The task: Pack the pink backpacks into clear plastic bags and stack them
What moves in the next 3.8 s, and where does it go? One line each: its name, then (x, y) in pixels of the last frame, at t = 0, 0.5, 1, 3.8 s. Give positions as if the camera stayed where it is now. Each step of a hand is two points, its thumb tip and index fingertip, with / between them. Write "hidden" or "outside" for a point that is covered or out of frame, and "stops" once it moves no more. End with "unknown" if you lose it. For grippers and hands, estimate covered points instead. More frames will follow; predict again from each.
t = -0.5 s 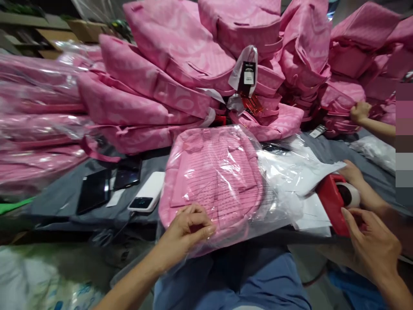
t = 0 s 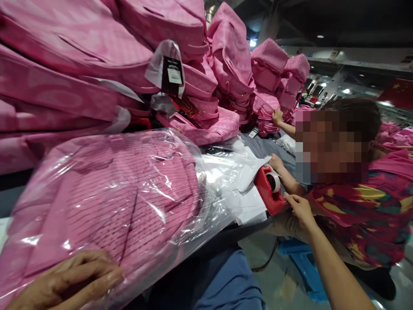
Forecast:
pink backpack in clear plastic bag: (114, 214) (112, 215) (96, 220) (124, 213)
right hand: (282, 193)/(281, 199) (293, 212)/(296, 220) (161, 281)/(187, 268) (238, 245)/(244, 255)

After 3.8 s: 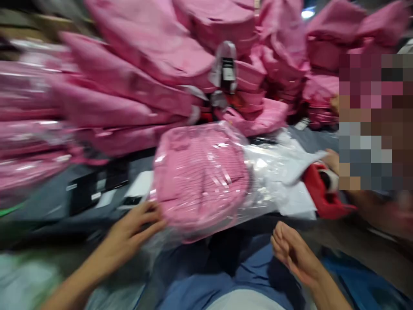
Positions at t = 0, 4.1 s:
pink backpack in clear plastic bag: (201, 178) outside
right hand: (283, 226)/(286, 238) (171, 166)/(175, 165)

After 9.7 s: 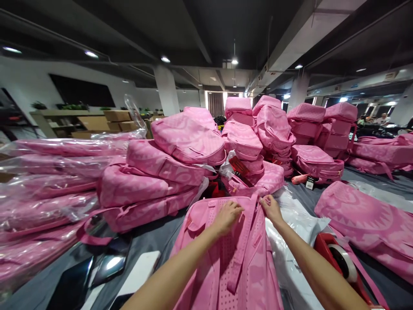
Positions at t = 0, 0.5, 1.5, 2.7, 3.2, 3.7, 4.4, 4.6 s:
pink backpack: (226, 258) (221, 261) (223, 271) (232, 226) (232, 234) (216, 244) (218, 259) (221, 252)
left hand: (240, 215)/(246, 217) (260, 216)/(259, 217) (244, 292)/(246, 301) unknown
right hand: (258, 196)/(263, 203) (258, 220)/(261, 217) (232, 203)/(236, 198) (225, 218)/(228, 204) (223, 229)/(227, 223) (226, 212)/(232, 206) (233, 203)/(235, 199) (215, 205)/(216, 202)

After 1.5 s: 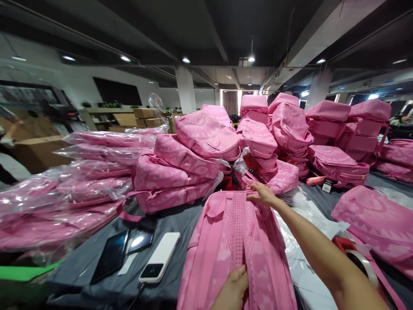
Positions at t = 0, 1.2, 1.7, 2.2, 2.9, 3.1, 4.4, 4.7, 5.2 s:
pink backpack: (237, 257) (245, 219) (244, 227) (229, 234) (231, 248) (234, 242) (224, 258) (222, 257) (220, 251)
right hand: (246, 197)/(250, 192) (238, 210)/(242, 198) (236, 221)/(240, 216) (239, 206)/(244, 201) (246, 198)/(248, 194) (229, 198)/(230, 195) (229, 242)/(226, 233) (213, 284)/(210, 283) outside

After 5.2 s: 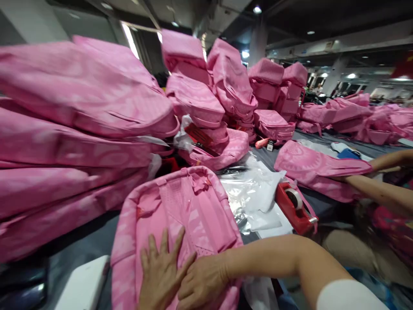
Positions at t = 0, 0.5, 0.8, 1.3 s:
left hand: (186, 256)/(179, 234) (194, 220)/(184, 203) (200, 223)/(190, 206) (199, 220)/(198, 204)
right hand: outside (195, 216)/(189, 208) (222, 185)/(219, 181) (231, 147)/(234, 153)

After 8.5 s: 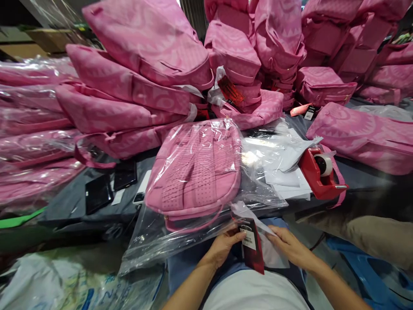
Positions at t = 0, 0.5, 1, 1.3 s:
bunch of hang tags with white wrapper: (253, 239) (259, 231) (266, 244) (263, 237)
left hand: (248, 232)/(249, 224) (256, 236)/(256, 238) (257, 237)/(258, 238) (259, 232)/(259, 237)
right hand: (263, 232)/(261, 244) (269, 242)/(268, 241) (281, 243)/(269, 251) (267, 243)/(265, 242)

